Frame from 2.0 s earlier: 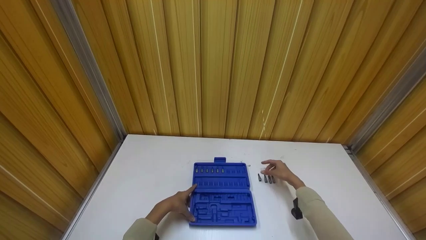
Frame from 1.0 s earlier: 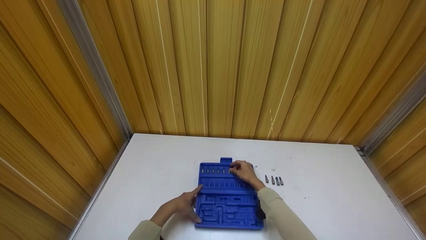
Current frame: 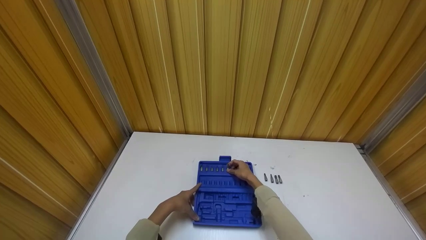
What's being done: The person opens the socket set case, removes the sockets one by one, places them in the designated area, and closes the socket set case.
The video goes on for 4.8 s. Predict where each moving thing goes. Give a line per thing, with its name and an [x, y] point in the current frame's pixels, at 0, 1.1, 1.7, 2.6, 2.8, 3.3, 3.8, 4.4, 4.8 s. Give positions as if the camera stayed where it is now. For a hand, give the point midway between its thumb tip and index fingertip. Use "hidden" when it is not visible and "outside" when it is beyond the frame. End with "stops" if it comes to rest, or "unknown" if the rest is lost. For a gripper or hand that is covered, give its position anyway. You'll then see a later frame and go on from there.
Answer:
small metal bit socket: [228, 169] [243, 167] [264, 165] [284, 170] [287, 174] [285, 180] stops
right hand: [231, 171] [247, 171] [267, 167] [286, 173] [289, 176] [288, 182] [288, 181] [269, 171] [247, 171]

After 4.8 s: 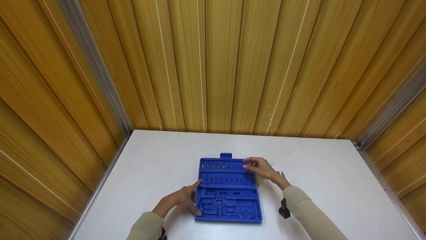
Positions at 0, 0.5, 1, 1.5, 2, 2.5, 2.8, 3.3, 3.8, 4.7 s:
small metal bit socket: [223, 166] [223, 166] [223, 165] [224, 165] [224, 164] [234, 164] [241, 164] [249, 163] [259, 166] [290, 176]
right hand: [247, 167] [229, 165] [227, 166] [227, 167] [228, 168] [239, 166] [244, 164] [252, 164] [260, 169] [293, 177]

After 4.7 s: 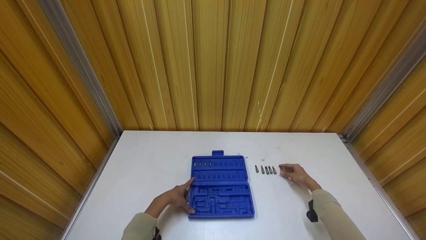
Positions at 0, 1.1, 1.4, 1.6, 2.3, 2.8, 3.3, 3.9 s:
right hand: [283, 171] [281, 168] [266, 161] [251, 160] [217, 164] [213, 164] [214, 167] [219, 166]

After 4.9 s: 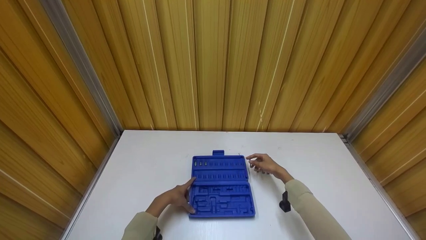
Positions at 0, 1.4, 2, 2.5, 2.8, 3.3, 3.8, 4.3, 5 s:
small metal bit socket: [250, 161] [284, 169] [281, 170] stops
right hand: [252, 163] [286, 170] [284, 173] [282, 166] [269, 161] [239, 160] [212, 162] [209, 163] [210, 166]

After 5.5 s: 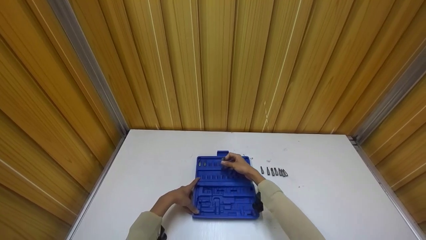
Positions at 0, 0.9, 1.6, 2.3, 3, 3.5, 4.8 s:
small metal bit socket: [224, 160] [254, 159] [283, 162] [290, 172] stops
right hand: [227, 165] [256, 161] [285, 164] [292, 174] [291, 175] [286, 168] [226, 162]

